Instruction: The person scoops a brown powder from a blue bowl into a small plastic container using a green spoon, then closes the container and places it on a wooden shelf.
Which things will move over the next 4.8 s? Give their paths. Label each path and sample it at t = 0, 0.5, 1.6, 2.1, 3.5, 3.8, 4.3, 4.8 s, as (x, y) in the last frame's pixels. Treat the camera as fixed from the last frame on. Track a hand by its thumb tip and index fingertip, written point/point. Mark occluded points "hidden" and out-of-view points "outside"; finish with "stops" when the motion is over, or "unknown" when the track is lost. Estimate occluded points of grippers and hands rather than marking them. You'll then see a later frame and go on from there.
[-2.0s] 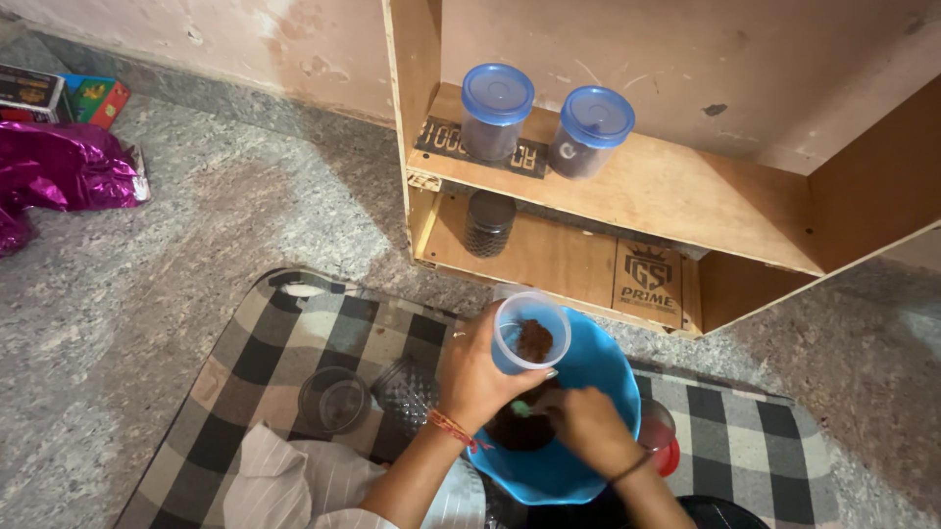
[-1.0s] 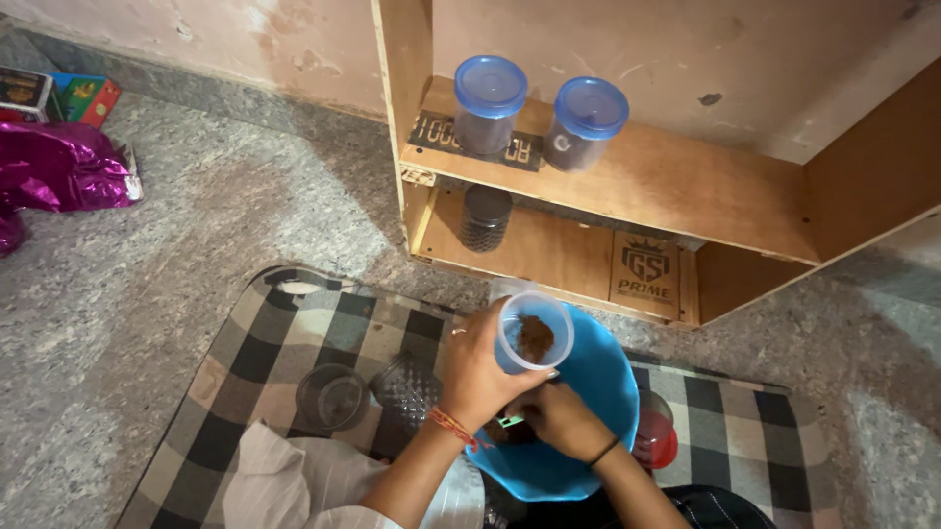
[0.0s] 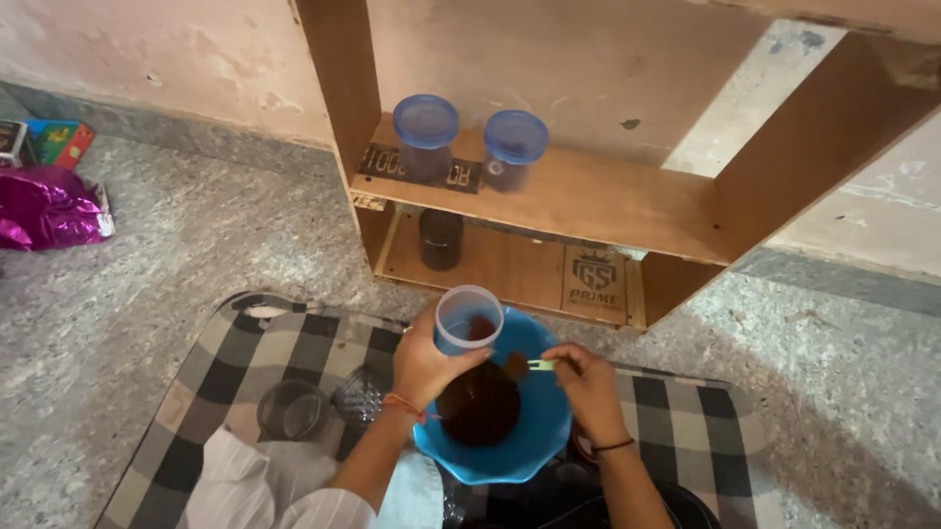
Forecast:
small clear plastic container: (468, 320) (477, 330) (571, 300) (542, 331) (469, 320) (476, 322) (483, 330) (482, 342)
small green spoon: (537, 364) (554, 351) (584, 304) (549, 339) (503, 384) (479, 416) stops
left hand: (487, 353)/(456, 301) (498, 364)/(474, 305) (587, 353)/(562, 271) (553, 382)/(541, 303) (491, 350)/(465, 304) (499, 352)/(462, 298) (505, 361)/(469, 310) (504, 372)/(469, 315)
right hand: (556, 362)/(545, 358) (575, 353)/(565, 351) (620, 311)/(609, 293) (588, 342)/(576, 325) (523, 389)/(516, 384) (498, 407)/(496, 404) (487, 409)/(487, 408) (493, 412)/(489, 417)

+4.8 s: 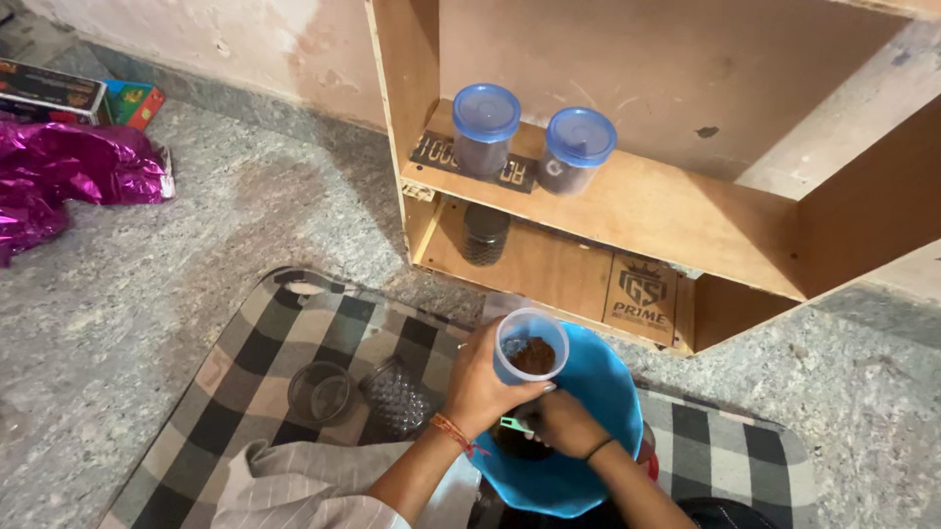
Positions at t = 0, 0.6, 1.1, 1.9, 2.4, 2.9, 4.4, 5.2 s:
small clear plastic container: (529, 348) (510, 326) (545, 355) (556, 347) (560, 360) (529, 335) (526, 358) (542, 382)
small green spoon: (513, 425) (582, 381) (558, 353) (592, 340) (662, 383) (546, 431) (511, 433) (613, 377)
left hand: (549, 383)/(519, 318) (532, 363)/(497, 308) (552, 397)/(528, 322) (569, 394)/(548, 324) (563, 407)/(543, 323) (541, 376)/(512, 306) (539, 394)/(507, 326) (546, 425)/(527, 346)
right hand: (525, 420)/(520, 424) (610, 380)/(593, 377) (601, 365)/(587, 351) (632, 360)/(634, 345) (712, 409)/(714, 402) (561, 418)/(554, 416) (524, 426)/(520, 431) (632, 372)/(621, 377)

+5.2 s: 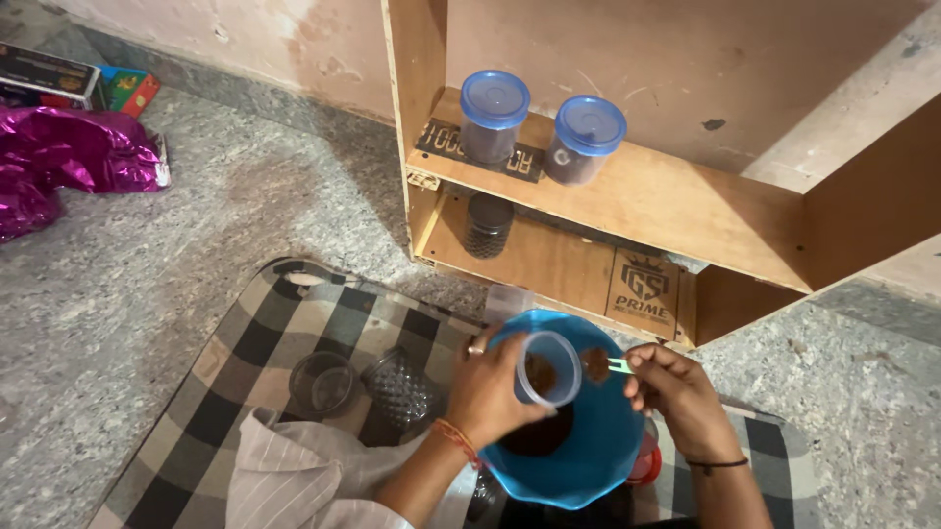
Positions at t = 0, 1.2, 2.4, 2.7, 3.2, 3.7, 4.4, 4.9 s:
small clear plastic container: (545, 369) (539, 360) (529, 344) (528, 348) (521, 338) (543, 370) (542, 359) (542, 363)
small green spoon: (616, 364) (596, 346) (509, 439) (522, 446) (568, 413) (563, 369) (597, 349) (572, 379)
left hand: (550, 412)/(530, 333) (551, 399)/(520, 325) (552, 382)/(514, 316) (554, 385)/(516, 319) (545, 375)/(507, 309) (547, 415)/(523, 337) (551, 403)/(527, 326) (544, 399)/(523, 325)
right hand: (635, 359)/(624, 364) (623, 367)/(618, 349) (531, 441)/(527, 439) (542, 451)/(533, 446) (594, 407)/(570, 406) (594, 378)/(587, 361) (632, 363)/(624, 351) (552, 424)/(554, 428)

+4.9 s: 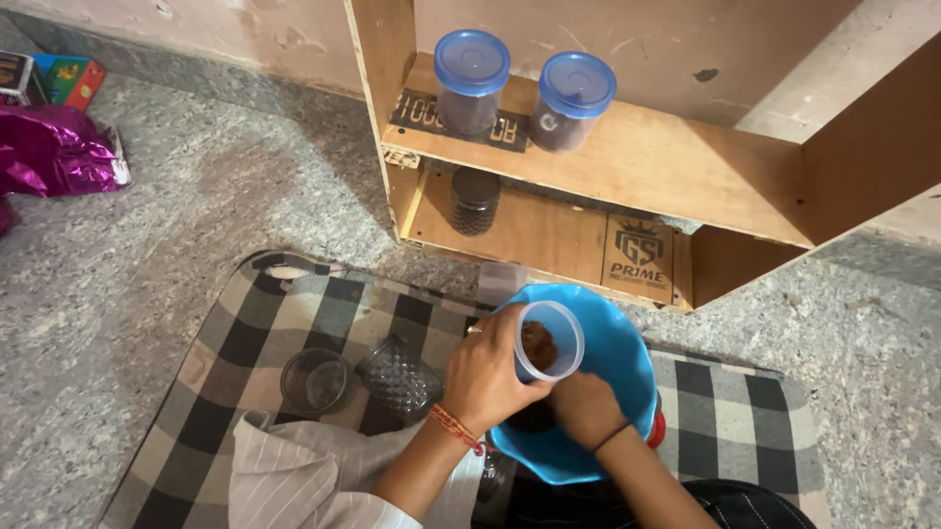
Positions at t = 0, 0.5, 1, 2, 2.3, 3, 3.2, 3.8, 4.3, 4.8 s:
small green spoon: (577, 353) (555, 380) (535, 404) (604, 325) (577, 332) (568, 349) (588, 324) hidden hidden (524, 415)
right hand: (558, 398)/(559, 402) (534, 423)/(529, 416) (550, 401)/(548, 396) (632, 327)/(627, 317) (610, 340)/(607, 329) (608, 355)/(599, 346) (630, 340)/(621, 327) (564, 396)/(568, 403) (545, 418)/(543, 416) (541, 407)/(538, 409)

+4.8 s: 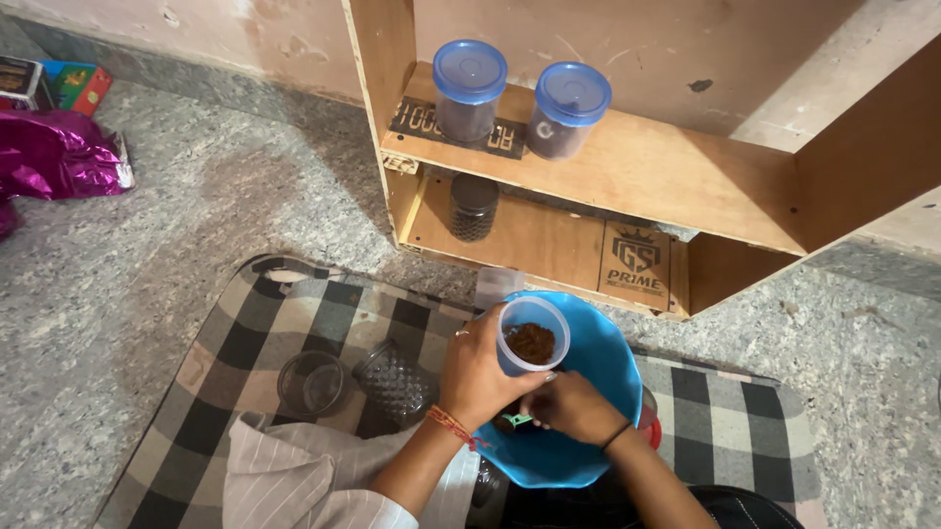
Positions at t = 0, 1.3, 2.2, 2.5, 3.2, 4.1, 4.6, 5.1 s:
small clear plastic container: (531, 336) (530, 332) (541, 349) (539, 347) (536, 337) (536, 337) (541, 353) (543, 350)
small green spoon: (516, 419) (586, 392) (571, 334) (581, 326) hidden (527, 412) (598, 363) (559, 343)
left hand: (550, 371)/(512, 303) (549, 370)/(513, 299) (549, 393)/(518, 317) (550, 389)/(520, 315) (561, 375)/(529, 309) (558, 373)/(523, 309) (545, 389)/(518, 314) (548, 393)/(516, 316)
right hand: (533, 411)/(530, 413) (607, 375)/(592, 376) (606, 346)/(599, 329) (618, 340)/(612, 325) (527, 411)/(527, 409) (547, 405)/(537, 406) (626, 367)/(612, 361) (599, 353)/(594, 348)

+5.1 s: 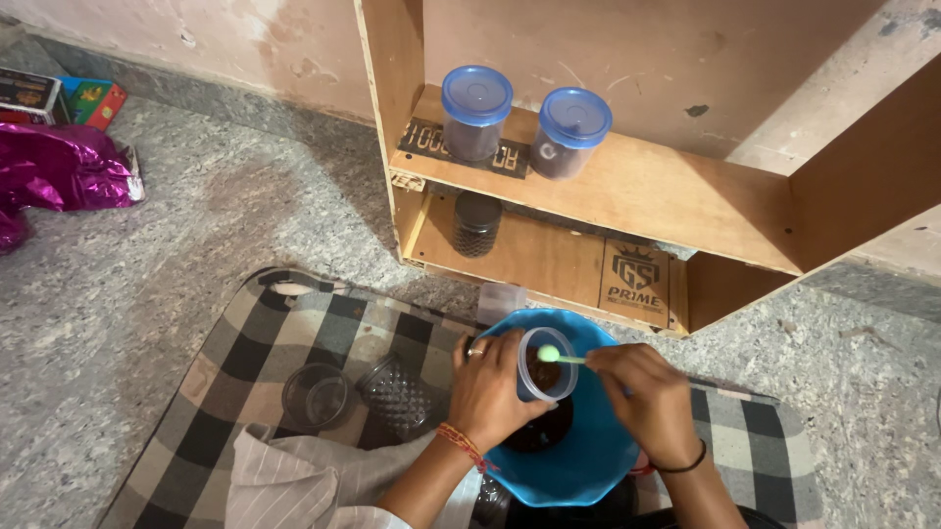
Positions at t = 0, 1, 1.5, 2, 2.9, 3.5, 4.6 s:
small green spoon: (562, 357) (531, 412) (519, 431) (520, 430) (613, 374) (571, 352) (567, 386)
left hand: (550, 407)/(519, 331) (565, 386)/(528, 322) (564, 390)/(530, 321) (563, 388)/(529, 322) (543, 409)/(521, 333) stops
right hand: (601, 368)/(595, 362) (526, 413)/(517, 397) (532, 424)/(523, 413) (529, 423)/(529, 426) (638, 370)/(624, 363) (603, 365)/(594, 351) (586, 382)/(577, 378)

